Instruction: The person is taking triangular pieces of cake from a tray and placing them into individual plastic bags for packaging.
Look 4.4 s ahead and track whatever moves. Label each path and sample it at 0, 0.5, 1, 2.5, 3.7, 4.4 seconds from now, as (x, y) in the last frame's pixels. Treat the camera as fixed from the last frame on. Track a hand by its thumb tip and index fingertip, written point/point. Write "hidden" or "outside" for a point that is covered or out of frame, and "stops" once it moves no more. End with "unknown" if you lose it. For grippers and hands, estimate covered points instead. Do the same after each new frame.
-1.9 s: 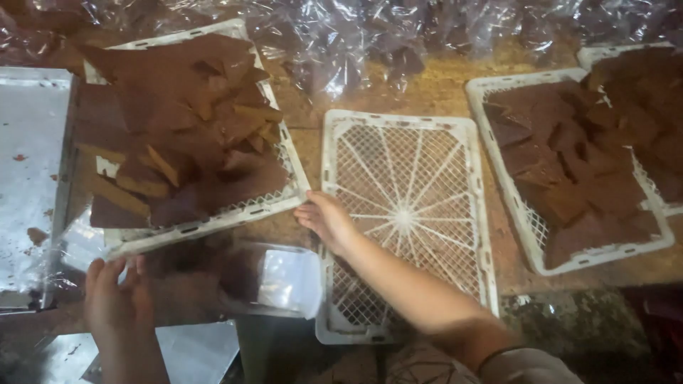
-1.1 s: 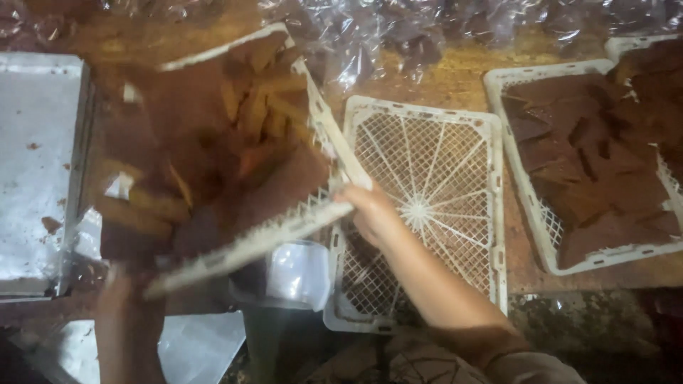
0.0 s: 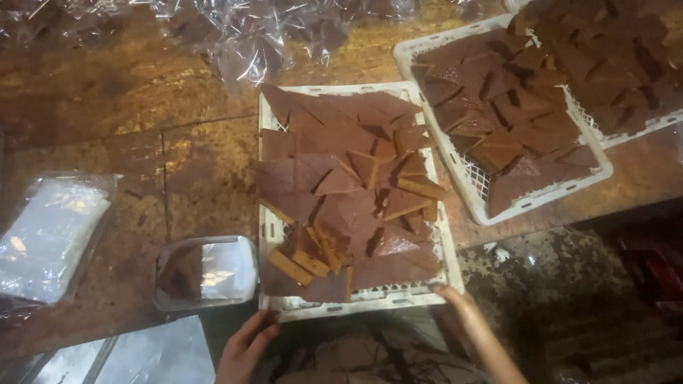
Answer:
triangular brown cake piece: hidden hidden hidden hidden (291, 244) (300, 201)
small clear plastic bag: hidden hidden hidden hidden (253, 209) (304, 195)
left hand: (276, 328)/(280, 311) (219, 349)/(221, 348) (239, 295)/(231, 309) (304, 299)/(326, 264) (280, 258)/(291, 219) (263, 255)/(264, 244)
right hand: (435, 288)/(426, 278) (446, 285)/(440, 275) (354, 186)/(332, 173) (310, 248)/(299, 216) (311, 273)/(283, 248) (348, 226)/(335, 213)

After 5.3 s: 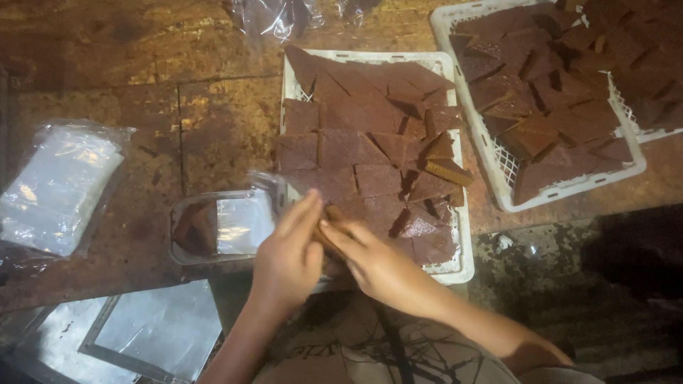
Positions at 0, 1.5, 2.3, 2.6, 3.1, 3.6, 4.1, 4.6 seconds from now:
triangular brown cake piece: hidden hidden (342, 196) (299, 237) (310, 245) (338, 232) hidden hidden
small clear plastic bag: hidden hidden (246, 222) (255, 214) (262, 211) (336, 225) hidden hidden
triangular brown cake piece: hidden hidden (309, 254) (309, 254) (309, 254) (309, 254) (312, 240) (357, 185)
small clear plastic bag: hidden hidden hidden hidden hidden hidden (246, 223) (266, 198)
left hand: (314, 247)/(323, 206) (324, 270)/(344, 238) (270, 246)/(267, 235) (269, 239)/(280, 211) (282, 249)/(290, 211) (304, 248)/(307, 232) (261, 236)/(259, 224) (297, 240)/(304, 205)
right hand: (352, 258)/(327, 238) (323, 237)/(331, 255) (340, 213)/(337, 186) (329, 255)/(302, 239) (326, 249)/(298, 244) (355, 223)/(327, 194) (309, 251)/(314, 235) (358, 211)/(358, 197)

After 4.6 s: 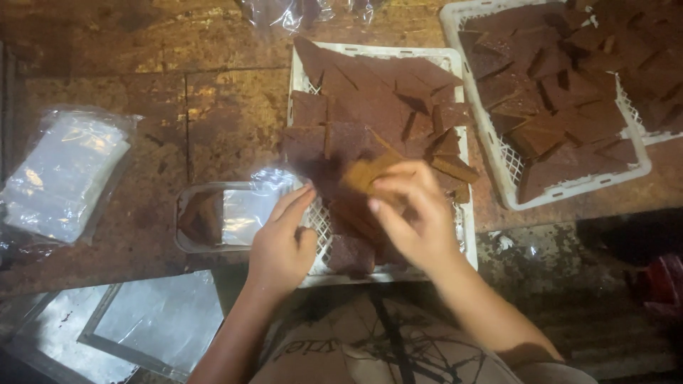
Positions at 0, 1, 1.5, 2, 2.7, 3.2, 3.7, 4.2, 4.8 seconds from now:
triangular brown cake piece: hidden (354, 220) (316, 208) (330, 91) hidden hidden hidden hidden hidden
small clear plastic bag: hidden (254, 211) (263, 187) (328, 91) hidden hidden hidden hidden hidden
triangular brown cake piece: hidden hidden hidden hidden (352, 212) (328, 206) hidden hidden hidden
small clear plastic bag: hidden hidden hidden hidden (256, 209) (313, 193) hidden hidden hidden
triangular brown cake piece: hidden hidden hidden hidden hidden hidden (354, 249) (346, 196) (346, 222)
small clear plastic bag: hidden hidden hidden hidden hidden hidden (260, 208) (255, 205) (335, 218)
left hand: (305, 230)/(313, 195) (271, 230)/(268, 224) (302, 221)/(307, 181) (279, 228)/(273, 212) (286, 232)/(292, 206) (346, 249)/(360, 216) (277, 230)/(270, 223) (269, 225)/(278, 211) (332, 242)/(347, 224)
right hand: (369, 202)/(369, 188) (387, 177)/(366, 161) (330, 226)/(311, 208) (369, 184)/(355, 139) (349, 232)/(339, 200) (346, 232)/(335, 213) (376, 231)/(385, 188) (347, 217)/(348, 191) (359, 216)/(347, 207)

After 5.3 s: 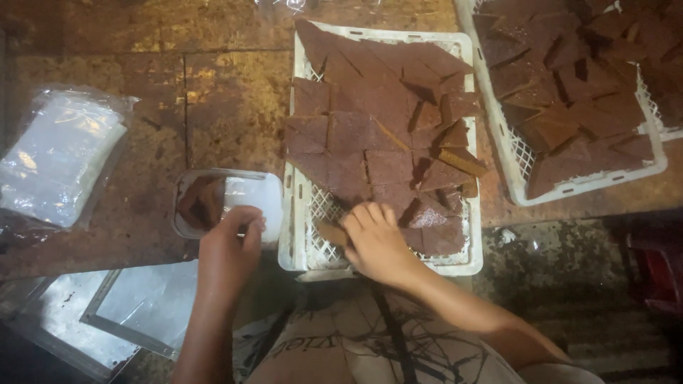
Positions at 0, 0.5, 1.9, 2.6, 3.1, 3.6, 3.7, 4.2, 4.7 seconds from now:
triangular brown cake piece: (333, 233) (326, 218) hidden hidden hidden hidden hidden hidden hidden
small clear plastic bag: (251, 205) (271, 183) hidden hidden hidden hidden hidden hidden hidden
triangular brown cake piece: hidden hidden (343, 235) (354, 66) hidden hidden hidden hidden hidden
small clear plastic bag: hidden hidden (263, 195) (353, 55) hidden hidden hidden hidden hidden
triangular brown cake piece: hidden hidden hidden hidden (341, 146) (345, 191) (331, 209) (347, 204) hidden
small clear plastic bag: hidden hidden hidden hidden (255, 204) (263, 187) (279, 182) (334, 201) hidden
left hand: (263, 222)/(259, 215) (301, 219)/(313, 186) (292, 230)/(306, 202) (285, 222)/(287, 224) (266, 231)/(269, 233) (290, 221)/(300, 195) (300, 221)/(310, 187) (348, 245)/(361, 221) (269, 222)/(268, 217)
right hand: (350, 248)/(348, 225) (342, 240)/(315, 223) (347, 259)/(337, 232) (403, 162)/(387, 107) (352, 164)/(344, 137) (367, 206)/(360, 179) (351, 228)/(333, 200) (361, 191)/(350, 171) (353, 164)/(371, 126)

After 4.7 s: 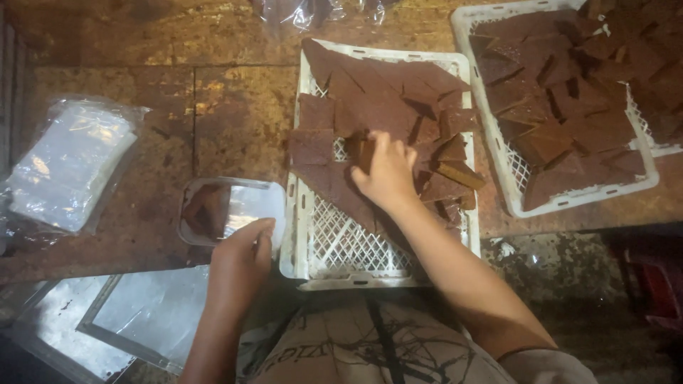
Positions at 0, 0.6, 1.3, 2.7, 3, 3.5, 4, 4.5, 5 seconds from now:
triangular brown cake piece: (363, 156) (314, 211) (324, 225) hidden hidden hidden hidden hidden hidden
small clear plastic bag: (256, 209) (264, 200) (321, 220) hidden hidden hidden hidden hidden hidden
triangular brown cake piece: hidden hidden hidden (315, 211) (327, 199) hidden hidden hidden hidden
small clear plastic bag: hidden hidden hidden (274, 200) (313, 190) hidden hidden hidden hidden
triangular brown cake piece: hidden hidden hidden hidden hidden hidden (323, 193) (334, 214) hidden
small clear plastic bag: hidden hidden hidden hidden hidden (258, 207) (261, 202) (316, 212) hidden
left hand: (272, 232)/(271, 227) (285, 223)/(300, 191) (346, 260)/(369, 227) (284, 230)/(294, 198) (330, 244)/(349, 215) (285, 231)/(279, 228) (280, 241)/(293, 209) (332, 280)/(361, 248) (286, 226)/(280, 223)
right hand: (354, 176)/(372, 140) (342, 229)/(323, 212) (330, 228)/(334, 211) (326, 219)/(316, 202) (342, 220)/(330, 224) (343, 200)/(328, 144) (344, 207)/(331, 191) (348, 241)/(331, 198) (357, 231)/(362, 204)

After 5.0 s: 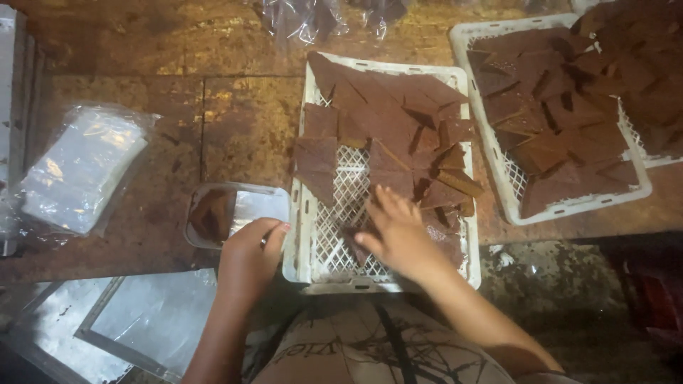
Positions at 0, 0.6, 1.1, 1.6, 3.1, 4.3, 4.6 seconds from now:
triangular brown cake piece: (360, 240) (341, 238) (349, 230) (258, 141) stops
small clear plastic bag: (261, 211) (278, 206) (332, 219) (251, 137) stops
triangular brown cake piece: hidden hidden hidden hidden hidden (343, 183) (297, 215)
left hand: (290, 229)/(283, 226) (306, 257)/(316, 210) (339, 281)/(365, 255) (288, 237)/(280, 228) (296, 247)/(305, 202) (266, 241)/(280, 219) (283, 236)/(289, 201)
right hand: (359, 234)/(364, 208) (362, 252)/(347, 235) (372, 258)/(368, 236) (377, 150)/(385, 120) (341, 208)/(325, 192) (363, 195)/(357, 177) (335, 248)/(302, 224)

